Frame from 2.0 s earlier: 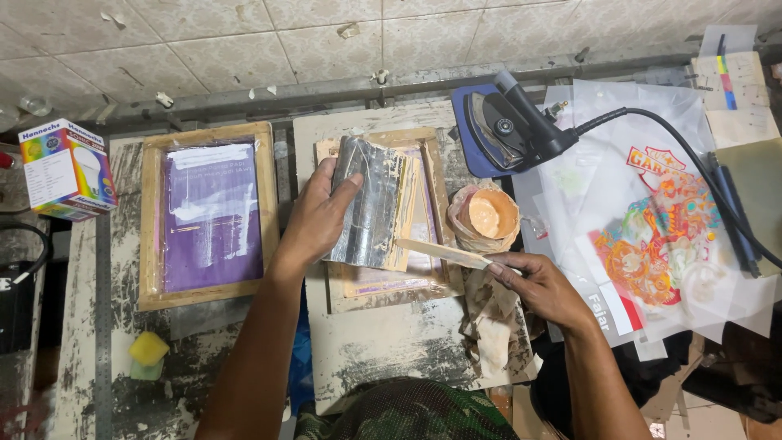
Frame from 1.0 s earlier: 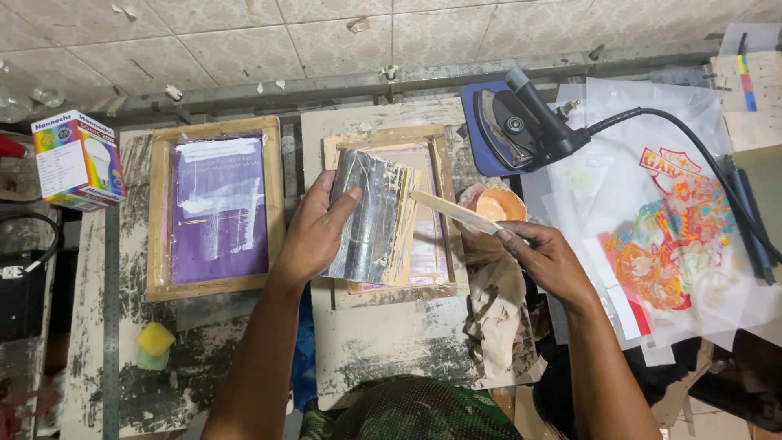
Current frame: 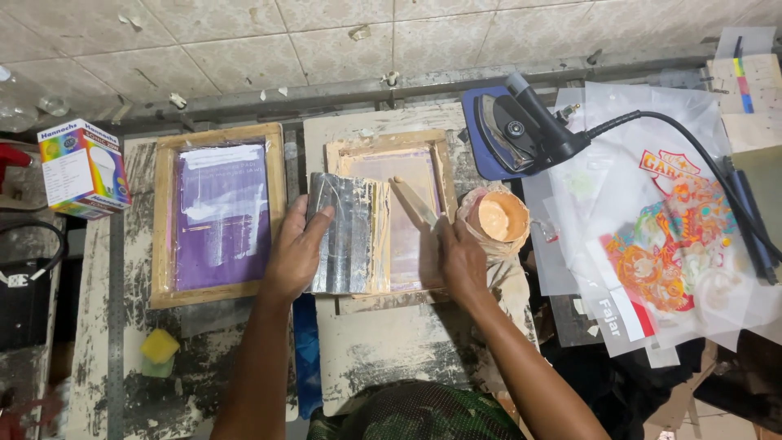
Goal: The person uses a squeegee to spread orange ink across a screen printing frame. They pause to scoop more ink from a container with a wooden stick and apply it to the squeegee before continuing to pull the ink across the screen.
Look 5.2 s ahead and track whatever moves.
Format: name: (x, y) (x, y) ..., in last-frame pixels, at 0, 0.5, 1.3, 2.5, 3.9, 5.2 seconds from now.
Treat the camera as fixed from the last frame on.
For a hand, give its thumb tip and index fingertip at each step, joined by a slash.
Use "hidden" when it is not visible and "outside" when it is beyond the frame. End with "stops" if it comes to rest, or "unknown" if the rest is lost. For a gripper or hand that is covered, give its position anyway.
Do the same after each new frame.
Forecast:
metal-handled squeegee: (348, 235) (341, 234) (340, 232) (339, 229) (350, 223) (363, 227)
flat wooden stick: (423, 210) (404, 223) (444, 234) (425, 212) (458, 289) (460, 263)
left hand: (321, 215)/(307, 199) (317, 215)/(294, 199) (318, 212)/(290, 199) (313, 213)/(294, 197) (325, 202)/(302, 188) (351, 196)/(325, 173)
right hand: (438, 244)/(439, 227) (420, 247)/(409, 226) (469, 272)/(458, 255) (429, 253)/(428, 224) (499, 306)/(484, 294) (493, 282)/(481, 267)

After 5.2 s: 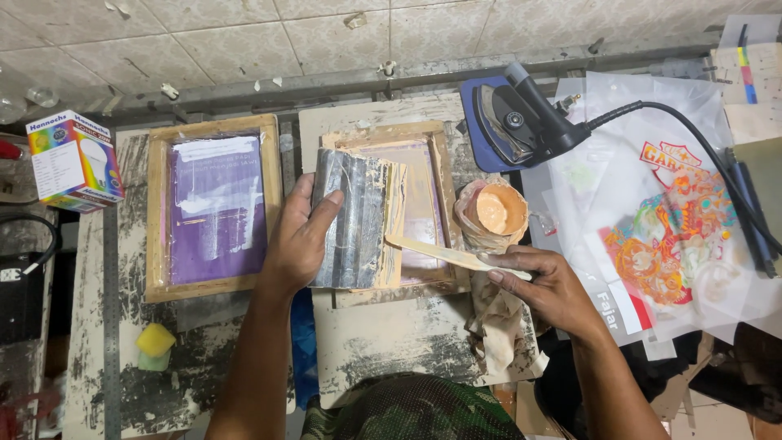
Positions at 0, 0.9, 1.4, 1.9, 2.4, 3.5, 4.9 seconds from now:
metal-handled squeegee: (358, 220) (358, 230) (353, 243) (331, 238) (328, 233) (330, 215) (331, 213)
flat wooden stick: (457, 257) (466, 231) (462, 212) (434, 213) (400, 229) (452, 269) (446, 276)
left hand: (345, 189)/(319, 165) (339, 206)/(328, 173) (340, 218)/(336, 186) (292, 222)/(291, 198) (289, 222)/(289, 197) (301, 201)/(286, 185) (307, 195)/(281, 182)
right hand: (491, 276)/(478, 261) (494, 255)/(485, 237) (486, 235)/(481, 220) (450, 238)/(453, 215) (409, 245)/(399, 225) (493, 286)/(479, 274) (486, 288)/(474, 279)

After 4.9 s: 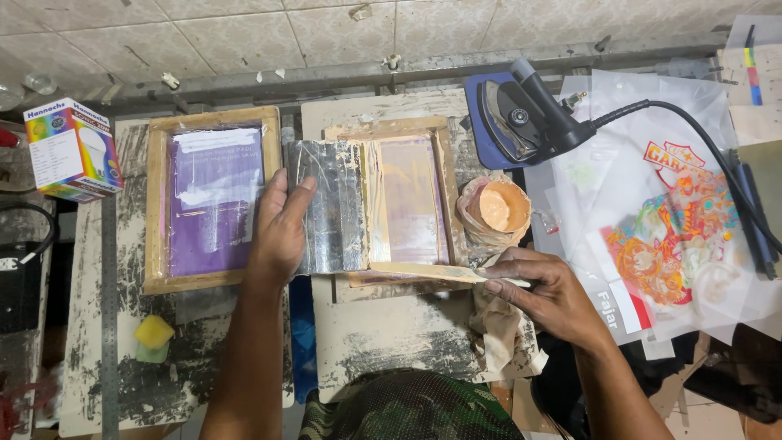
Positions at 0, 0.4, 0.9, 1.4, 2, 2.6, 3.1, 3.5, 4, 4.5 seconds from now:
metal-handled squeegee: (334, 207) (334, 207) (342, 212) (345, 222) (348, 232) (352, 245) (354, 236) (357, 225) (357, 225) (370, 239)
flat wooden stick: (448, 273) (448, 273) (450, 272) (453, 258) (453, 231) (462, 206) (459, 216) (454, 283) (448, 284) (457, 250)
left hand: (310, 188)/(283, 175) (313, 186)/(284, 174) (312, 193)/(291, 174) (314, 205)/(300, 179) (325, 207)/(305, 184) (336, 217)/(327, 184) (313, 224)/(327, 223) (325, 209)/(338, 215) (322, 207)/(335, 213) (335, 219)/(346, 221)
right hand: (488, 285)/(476, 276) (486, 284)/(474, 275) (487, 278)/(475, 272) (490, 266)/(479, 259) (489, 241)/(480, 234) (494, 219)/(489, 212) (496, 241)/(493, 225) (488, 297)/(479, 284) (482, 297)/(473, 286) (488, 267)/(481, 260)

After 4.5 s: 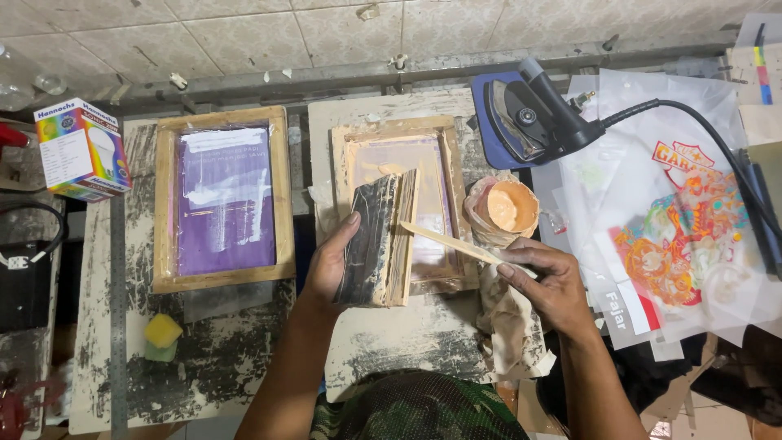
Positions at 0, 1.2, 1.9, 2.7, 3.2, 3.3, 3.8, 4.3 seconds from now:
metal-handled squeegee: (379, 238) (374, 225) (363, 221) (380, 241) (337, 242) (334, 243) (340, 242) (339, 237)
flat wooden stick: (468, 249) (504, 218) (476, 281) (494, 211) (450, 219) (445, 218) (431, 216) (417, 211)
left hand: (344, 218)/(356, 220) (385, 256)/(355, 248) (350, 263)/(341, 244) (376, 269)/(364, 265) (324, 259)/(312, 267) (327, 261)/(310, 269) (339, 266)/(315, 267) (343, 271)/(314, 254)
right hand: (499, 267)/(493, 259) (526, 253)/(535, 230) (519, 296)/(515, 283) (518, 233)/(518, 218) (471, 249)/(468, 230) (460, 248)/(461, 229) (444, 243)/(443, 224) (437, 219)/(439, 237)

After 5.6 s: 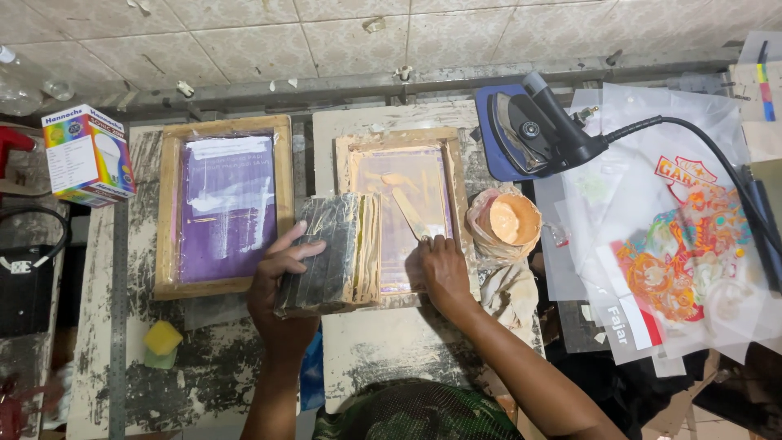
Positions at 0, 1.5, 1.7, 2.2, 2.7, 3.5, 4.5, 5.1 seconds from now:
metal-handled squeegee: (332, 253) (404, 247) (402, 220) (394, 169) (404, 208) (402, 181) (404, 183) (401, 194)
flat wooden stick: (415, 232) (522, 244) stops
left hand: (330, 278)/(306, 276) (391, 241)/(394, 253) (391, 228)/(388, 235) (377, 255)/(364, 254) (380, 256)/(365, 254) (375, 250)/(364, 256) stops
right hand: (431, 259)/(427, 255) (405, 269)/(396, 255) (411, 236)/(405, 224) (404, 177)/(400, 172) (416, 217)/(408, 214) (405, 188)/(410, 190) (410, 191)/(409, 190) (403, 199)/(398, 197)

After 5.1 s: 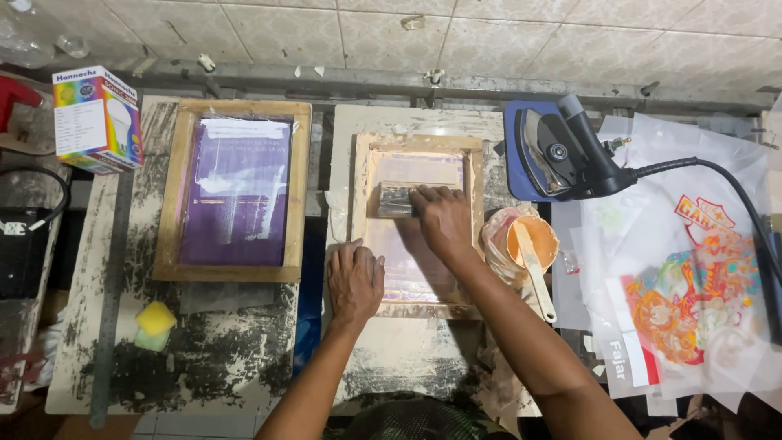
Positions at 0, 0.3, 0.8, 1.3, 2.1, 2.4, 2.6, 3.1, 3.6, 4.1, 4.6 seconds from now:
metal-handled squeegee: (414, 200) (416, 229) (411, 223) (415, 218) (411, 234) (416, 195) (416, 230) (410, 211) (415, 204) (417, 180) (412, 198)
right hand: (416, 207)/(411, 203) (424, 237)/(424, 237) (416, 234)/(415, 234) (411, 237)/(408, 216) (419, 244)/(418, 245) (416, 203)/(414, 202) (416, 236)/(411, 235) (415, 220)/(409, 214) (415, 219)/(412, 211) (422, 188)/(418, 179) (417, 206)/(412, 202)

